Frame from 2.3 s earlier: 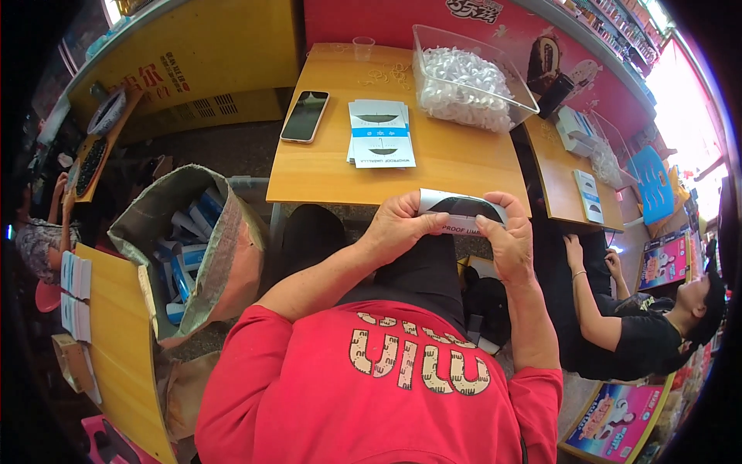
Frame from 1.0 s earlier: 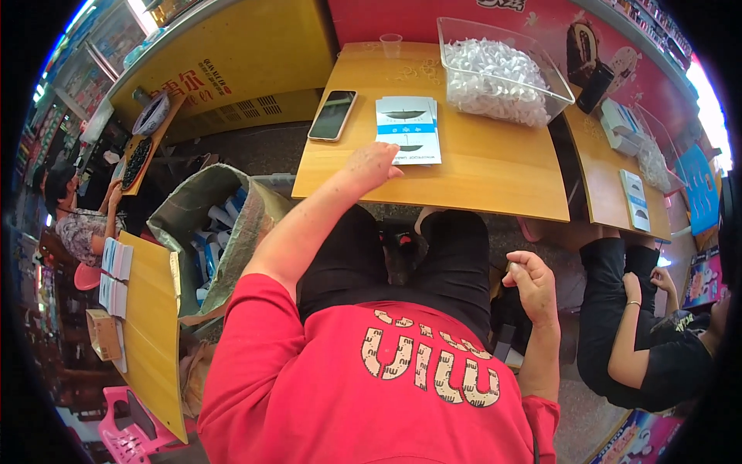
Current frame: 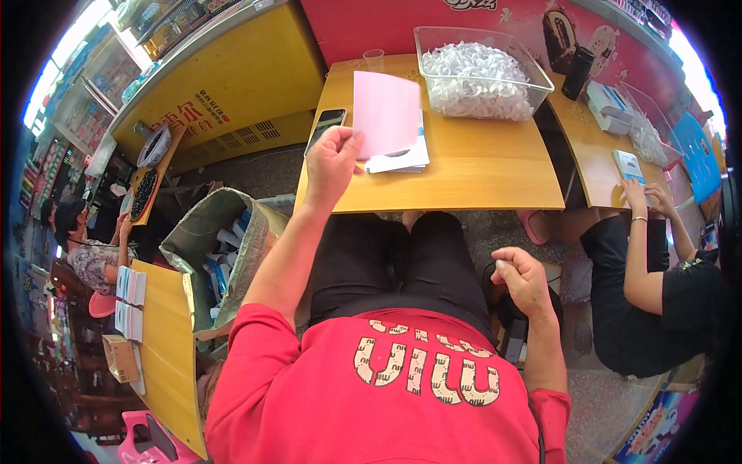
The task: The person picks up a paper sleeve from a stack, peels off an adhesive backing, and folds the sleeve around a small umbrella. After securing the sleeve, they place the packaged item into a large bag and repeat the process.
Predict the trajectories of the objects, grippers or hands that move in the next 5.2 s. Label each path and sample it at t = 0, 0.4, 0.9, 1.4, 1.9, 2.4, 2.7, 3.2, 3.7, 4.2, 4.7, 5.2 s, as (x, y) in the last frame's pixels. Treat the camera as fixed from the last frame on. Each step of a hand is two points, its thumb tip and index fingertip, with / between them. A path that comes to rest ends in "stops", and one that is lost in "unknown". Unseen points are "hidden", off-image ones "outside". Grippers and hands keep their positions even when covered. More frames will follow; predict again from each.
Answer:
printed paper umbrella sleeve: (386, 114) (473, 222) (449, 245) (436, 267) (439, 270) (439, 271) (439, 271) (437, 273) (436, 274) stops
left hand: (364, 140)/(364, 141) (435, 241)/(444, 239) (436, 265)/(445, 252) (432, 266)/(436, 259) (437, 268)/(439, 262) stops
right hand: (501, 262)/(495, 256) (457, 260)/(459, 244) (453, 267)/(452, 254) (446, 270)/(445, 262) (450, 269)/(449, 263) (451, 267)/(449, 263) (450, 271)/(449, 267) (451, 272)/(447, 267) (449, 276)/(451, 275) (449, 281)/(451, 280) (446, 288)/(450, 285) (451, 292)/(450, 288)

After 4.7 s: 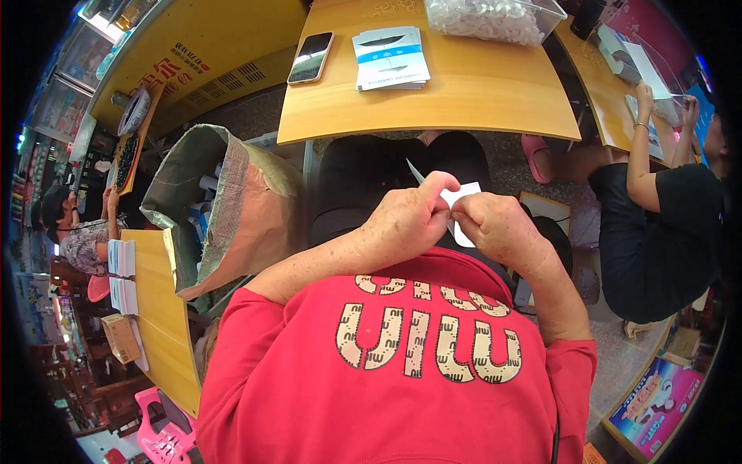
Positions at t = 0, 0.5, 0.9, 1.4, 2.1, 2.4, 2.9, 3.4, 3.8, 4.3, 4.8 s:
printed paper umbrella sleeve: (456, 198) (455, 200) (458, 197) (442, 211) (442, 215) (449, 218) (457, 168) (446, 178) (448, 178) (464, 185) (458, 195)
left hand: (444, 215)/(450, 187) (443, 222)/(453, 185) (445, 205)/(444, 167) (393, 162)/(427, 167) (425, 237)/(440, 222) (431, 239)/(448, 225) (427, 180)/(413, 160) (419, 173)/(434, 165) (416, 167)/(431, 160) (427, 179)/(449, 179) (421, 209)/(445, 193)
right hand: (460, 216)/(464, 214) (465, 222)/(464, 217) (458, 213)/(459, 194) (486, 243)/(495, 234) (467, 189)/(472, 163) (474, 187)/(472, 171) (500, 158)/(497, 151) (491, 168)/(487, 160) (480, 189)/(482, 157) (498, 188)/(499, 159) (494, 185)/(495, 169)

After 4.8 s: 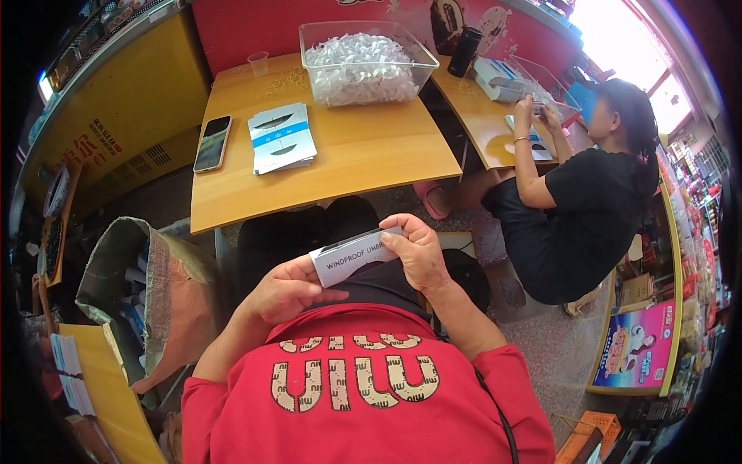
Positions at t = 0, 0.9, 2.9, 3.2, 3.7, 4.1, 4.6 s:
printed paper umbrella sleeve: (354, 255) (349, 252) (363, 240) (362, 242) (357, 248) (347, 246) (348, 264)
left hand: (324, 275)/(342, 256) (326, 256)/(337, 251) (330, 252)/(339, 246) (327, 254)/(338, 248) (334, 253)/(347, 247) (320, 239)/(332, 236) (322, 253)/(335, 246)
right hand: (384, 238)/(382, 223) (374, 244)/(366, 227) (395, 237)/(391, 213) (393, 239)/(390, 214) (387, 247)/(383, 220) (406, 252)/(399, 245) (402, 285)/(400, 284)

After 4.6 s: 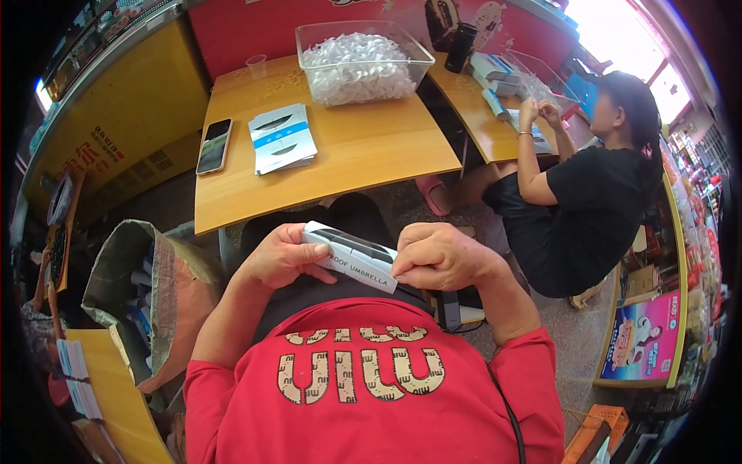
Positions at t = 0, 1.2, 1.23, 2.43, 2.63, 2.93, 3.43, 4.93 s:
printed paper umbrella sleeve: (351, 256) (352, 258) (353, 259) (348, 257) (347, 258) (348, 259) (363, 283) (331, 222)
right hand: (405, 276)/(402, 274) (406, 289)/(401, 282) (406, 289)/(401, 283) (400, 290)/(394, 282) (400, 288)/(392, 281) (398, 294)/(394, 288) (374, 262)/(375, 259) (344, 238)/(350, 234)

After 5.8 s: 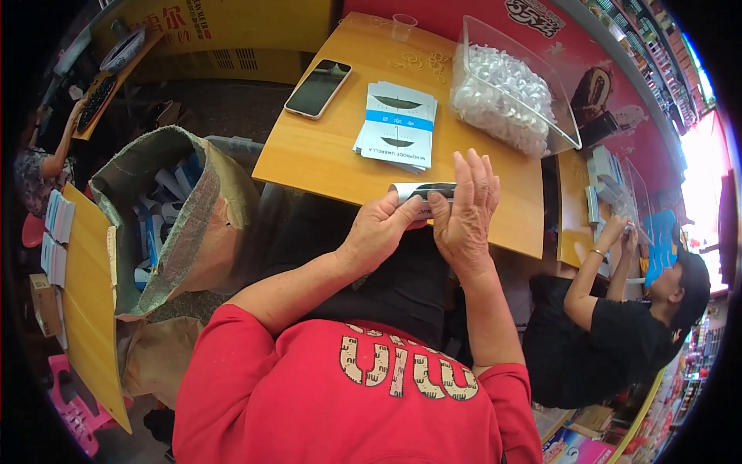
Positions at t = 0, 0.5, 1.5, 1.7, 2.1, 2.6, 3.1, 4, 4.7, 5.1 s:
printed paper umbrella sleeve: (424, 197) (443, 244) hidden hidden hidden hidden hidden hidden hidden hidden
printed paper umbrella sleeve: (398, 123) (398, 123) (398, 123) (399, 121) (395, 123) (421, 124) (435, 231) (441, 227) stops
left hand: (413, 200)/(428, 196) (395, 227)/(402, 227) (374, 152)/(372, 144) (366, 154)/(363, 150) (377, 156)/(372, 153) (375, 131)/(376, 139) (387, 239)/(388, 246) (396, 251)/(403, 254) (400, 261)/(401, 261) (400, 263)/(399, 260)
right hand: (445, 191)/(471, 154) (485, 248)/(496, 224) (470, 256)/(464, 245) (469, 253)/(463, 242) (463, 254)/(458, 244) (488, 244)/(491, 225) (415, 271)/(423, 241) (412, 262)/(412, 254) (413, 260)/(416, 262) (410, 262)/(413, 261)

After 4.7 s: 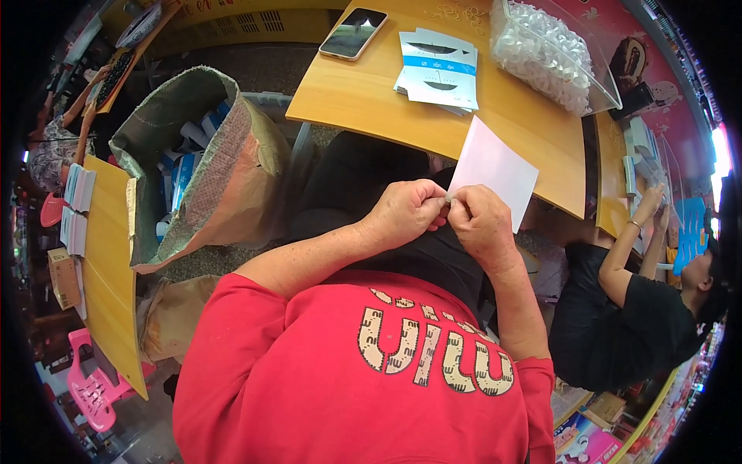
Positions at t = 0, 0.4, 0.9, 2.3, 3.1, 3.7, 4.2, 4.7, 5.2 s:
printed paper umbrella sleeve: (494, 172) (493, 170) (490, 169) (490, 163) (462, 229) (470, 206) (462, 217) stops
left hand: (445, 201)/(445, 203) (445, 204)/(444, 201) (446, 204)/(446, 207) (450, 188)/(455, 191) (428, 242)/(450, 235) (422, 217)/(419, 193) (425, 215)/(423, 209) (437, 226)/(451, 215) (432, 218)/(448, 211)
right hand: (459, 201)/(462, 203) (456, 202)/(459, 202) (460, 202)/(463, 204) (471, 200)/(475, 176) (496, 229)/(502, 220) (504, 213)/(521, 196) (491, 230)/(492, 214) (491, 233)/(491, 224) (489, 231)/(489, 220)

